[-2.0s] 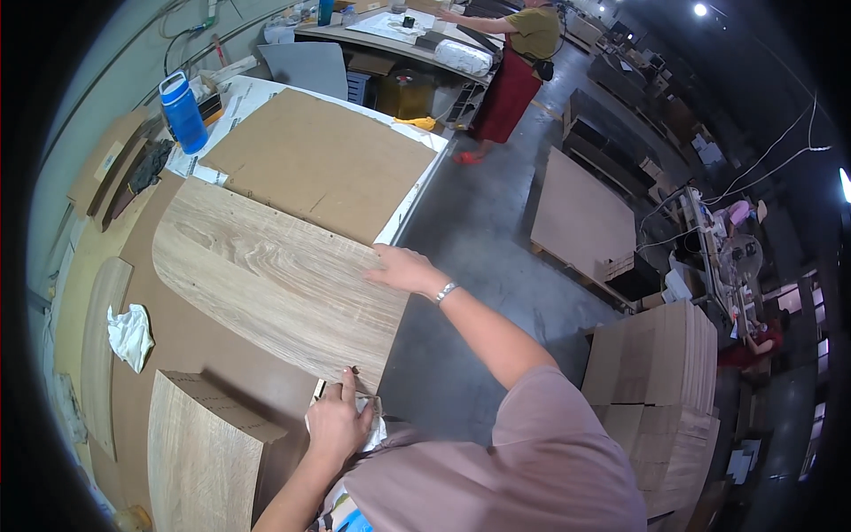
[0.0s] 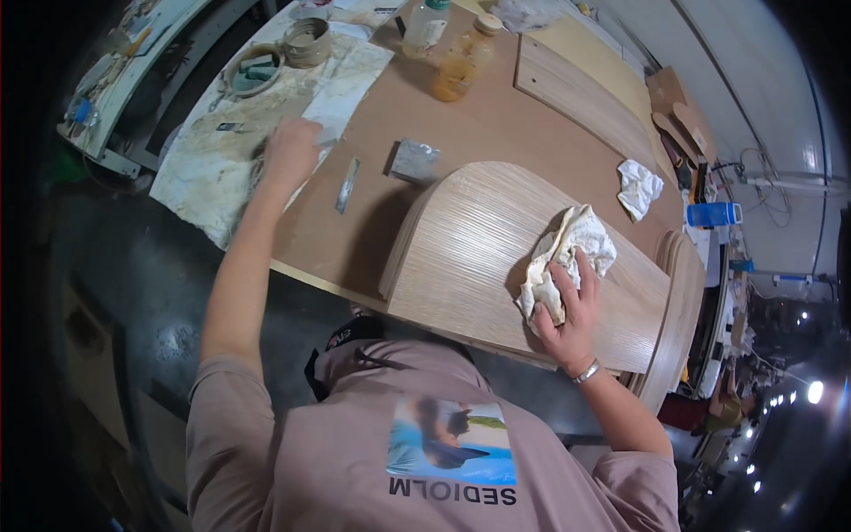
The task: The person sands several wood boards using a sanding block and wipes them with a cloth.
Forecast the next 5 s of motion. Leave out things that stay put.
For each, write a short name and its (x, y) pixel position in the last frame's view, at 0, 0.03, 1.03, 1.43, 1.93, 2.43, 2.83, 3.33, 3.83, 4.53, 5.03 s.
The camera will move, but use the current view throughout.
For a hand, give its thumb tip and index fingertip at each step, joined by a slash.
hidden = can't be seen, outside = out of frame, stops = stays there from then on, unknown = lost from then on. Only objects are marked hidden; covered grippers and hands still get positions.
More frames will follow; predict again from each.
stained white cloth: (565, 263) (565, 264) (571, 267) (571, 265) (569, 269) (511, 278) (467, 285) (354, 284) (401, 258) (538, 212) (552, 214)
gray sanding block: (323, 137) (324, 134) (385, 297) (382, 296) (422, 197) (571, 223) (575, 170) (599, 187) (657, 247) (658, 246) (669, 270)
left hand: (320, 147)/(325, 127) (317, 146)/(322, 125) (377, 300)/(388, 270) (372, 295)/(390, 269) (409, 205)/(431, 173) (542, 215)/(580, 198) (468, 325)/(497, 284) (340, 293)/(334, 244) (380, 264)/(388, 214) (535, 261)/(555, 220) (539, 257)/(561, 218)
right hand: (540, 306)/(554, 267) (541, 306)/(555, 267) (547, 306)/(561, 269) (547, 306)/(560, 268) (540, 308)/(556, 271) (564, 255)/(595, 215) (559, 182)/(566, 182) (580, 188)/(586, 198) (636, 245)/(637, 250) (655, 257)/(657, 262) (665, 278)/(665, 272)

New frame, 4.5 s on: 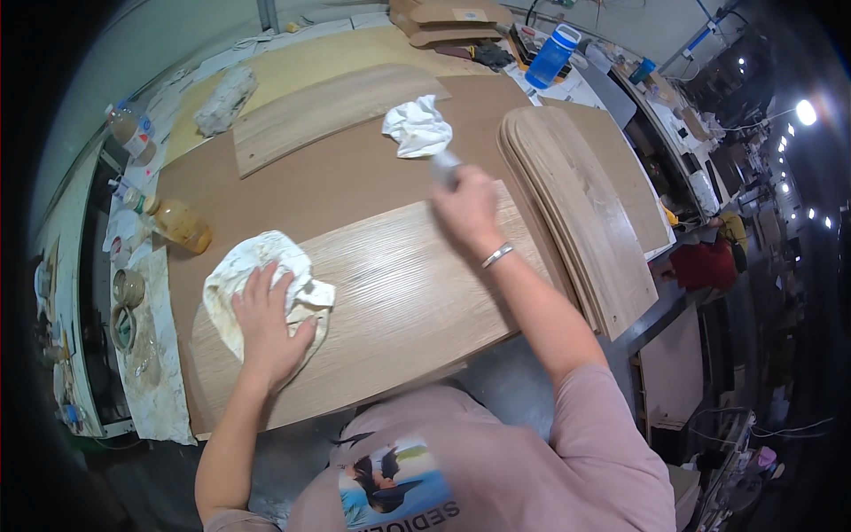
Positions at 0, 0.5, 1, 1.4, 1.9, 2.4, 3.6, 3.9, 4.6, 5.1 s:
stained white cloth: (266, 293) (262, 291) (263, 296) (263, 293) (259, 291) (257, 292) (239, 291) (250, 343) (562, 337) (427, 359)
gray sanding block: (445, 169) (504, 167) (537, 226) (521, 193) (573, 278) (541, 326) (234, 451) (389, 451) (632, 406) (534, 256)
left hand: (305, 323)/(290, 279) (295, 323)/(281, 279) (293, 325)/(278, 281) (288, 322)/(276, 276) (281, 315)/(270, 273) (281, 309)/(269, 268) (261, 289)/(247, 252) (274, 388)/(271, 337) (557, 366)/(590, 342) (428, 373)/(447, 343)
right hand: (451, 182)/(464, 182) (504, 180)/(504, 172) (531, 232)/(525, 219) (519, 212)/(516, 201) (566, 291)/(569, 280) (527, 333)/(537, 314) (248, 458)/(230, 438) (380, 453)/(386, 443) (621, 403)/(628, 398) (526, 266)/(529, 258)

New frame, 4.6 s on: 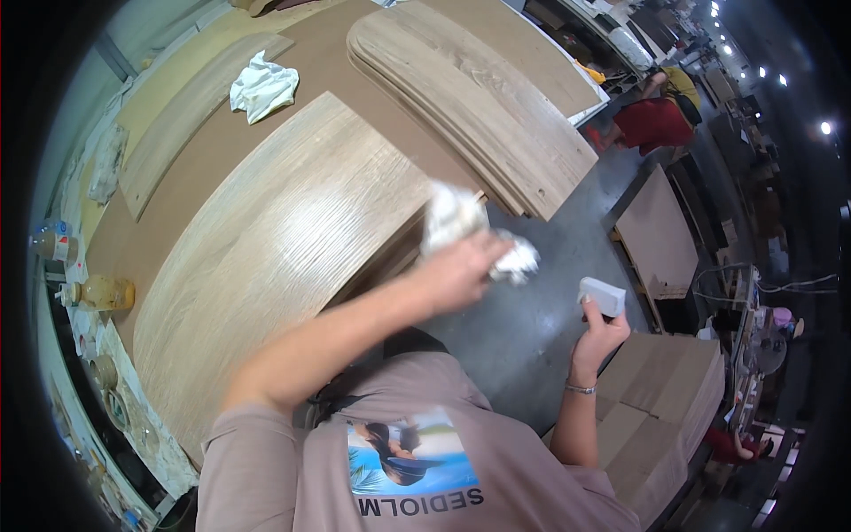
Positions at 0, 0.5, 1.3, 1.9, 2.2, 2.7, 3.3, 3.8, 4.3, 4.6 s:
stained white cloth: (472, 237) (309, 314) (183, 484) (207, 416) (176, 445) (165, 480) (184, 480) (174, 438) (179, 431) (183, 471)
gray sanding block: (601, 297) (377, 153) (330, 220) (228, 392) (153, 445) (145, 495) (170, 480) (169, 401) (225, 257) (205, 265)
wood board with rounded corner: (273, 266) (273, 266) (273, 266) (273, 266) (281, 272) (223, 315) (246, 288) (216, 334) stops
left hand: (479, 273)/(510, 232) (319, 330)/(318, 290) (190, 482)/(167, 478) (229, 413)/(202, 395) (163, 463)/(144, 453) (157, 509)/(146, 505) (184, 496)/(166, 493) (176, 419)/(146, 408) (197, 414)/(183, 408) (179, 468)/(171, 471)
right hand: (586, 297)/(593, 288) (370, 168)/(375, 158) (325, 243)/(324, 219) (253, 386)/(209, 367) (290, 341)/(253, 321) (187, 307)/(173, 293) (194, 253)/(195, 225) (182, 387)/(146, 381) (222, 253)/(227, 250) (202, 272)/(206, 261)

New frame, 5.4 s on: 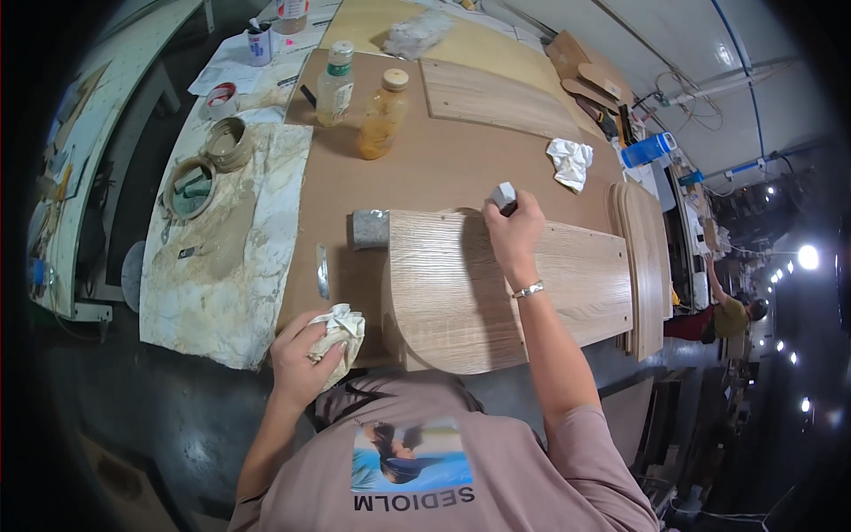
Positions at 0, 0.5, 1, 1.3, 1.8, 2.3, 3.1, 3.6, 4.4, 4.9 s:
stained white cloth: (335, 340) (318, 314) (458, 280) (486, 258) (493, 254) (493, 256) (369, 234) (413, 238) (484, 245) (543, 265)
gray sanding block: (503, 197) (574, 213) (607, 220) (575, 216) (624, 223) (625, 259) (628, 239) (633, 275) (642, 332) (614, 319)
wood board with rounded corner: (508, 287) (508, 287) (508, 287) (533, 282) (531, 280) (522, 279) stops
left hand: (340, 346)/(331, 326) (316, 322)/(313, 299) (464, 309)/(476, 278) (509, 314)/(524, 272) (505, 302)/(518, 265) (505, 302)/(511, 264) (381, 247)/(369, 210) unknown
right hand: (480, 199)/(490, 200) (558, 215)/(564, 215) (593, 225)/(600, 226) (574, 224)/(580, 222) (619, 228)/(623, 225) (622, 260)/(622, 250) (623, 244)/(625, 233) (630, 279)/(629, 266) (634, 336)/(640, 328) (605, 324)/(623, 305)

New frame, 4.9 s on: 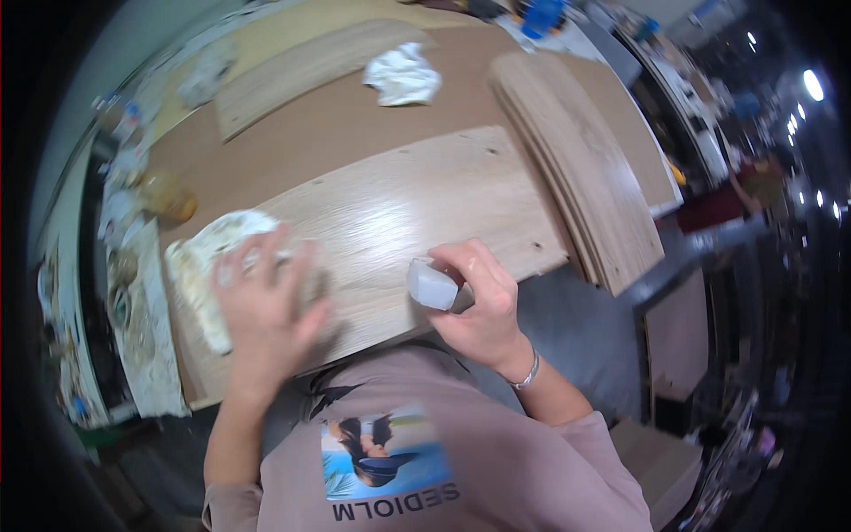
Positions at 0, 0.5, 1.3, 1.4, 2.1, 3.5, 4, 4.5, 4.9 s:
stained white cloth: (229, 273) (228, 268) (235, 252) (242, 249) (245, 239) (298, 182) (277, 188) (338, 176) (330, 180)
gray sanding block: (433, 285) (128, 358) (137, 336) (133, 332) (149, 298) (164, 343) (199, 408) (225, 432) (302, 429)
wood board with rounded corner: (372, 246) (372, 246) (372, 246) (372, 246) (372, 246) (354, 242) (340, 249) (347, 240) (347, 240)
left hand: (324, 308)/(308, 250) (144, 351)/(133, 345) (148, 335)/(142, 330) (147, 332)/(141, 326) (180, 288)/(174, 271) (191, 335)/(182, 312) (219, 401)/(205, 383) (256, 403)/(236, 398) (335, 385)/(312, 386)
right hand: (430, 296)/(432, 258) (268, 303)/(248, 249) (258, 281)/(254, 267) (264, 279)/(261, 268) (255, 277)/(262, 259) (309, 211)/(317, 167) (301, 216)/(298, 181) (374, 206)/(368, 178) (366, 206)/(364, 182)

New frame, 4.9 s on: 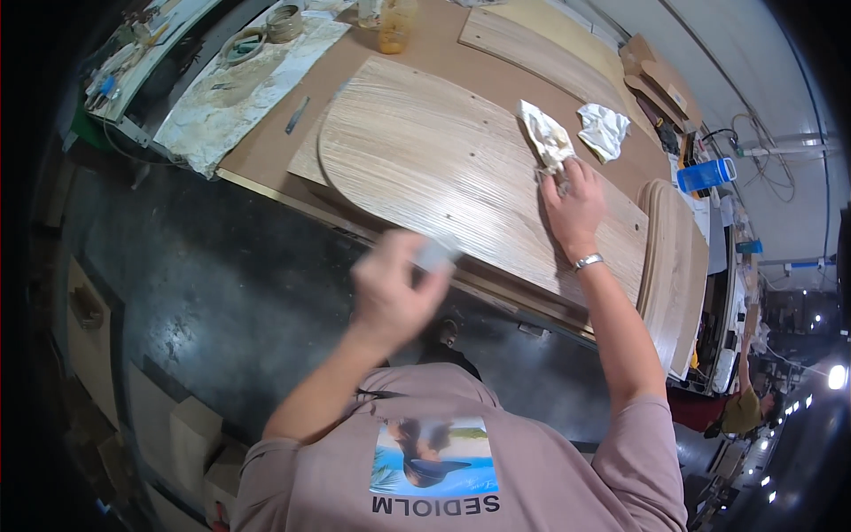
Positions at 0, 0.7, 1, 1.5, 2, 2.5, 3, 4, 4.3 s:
stained white cloth: (547, 138) (706, 257) (707, 276) (545, 268) (390, 208) (336, 140) (357, 64) (339, 166) (485, 254)
gray sanding block: (436, 253) (638, 336) (650, 365) (327, 288) (219, 139) (214, 106) (214, 106) (214, 106) hidden
left hand: (436, 261)/(423, 243) (616, 342)/(626, 329) (625, 367)/(639, 350) (343, 298)/(313, 277) (226, 148)/(224, 124) (338, 173)/(353, 135) (379, 41)/(374, 30) (377, 209)/(379, 165) (493, 295)/(527, 265)
right hand: (551, 176)/(564, 162) (705, 278)/(712, 265) (693, 307)/(702, 298) (566, 304)/(572, 285) (441, 250)/(433, 218) (457, 151)/(479, 119) (432, 178)/(463, 130) (518, 192)/(523, 153) (606, 242)/(601, 208)

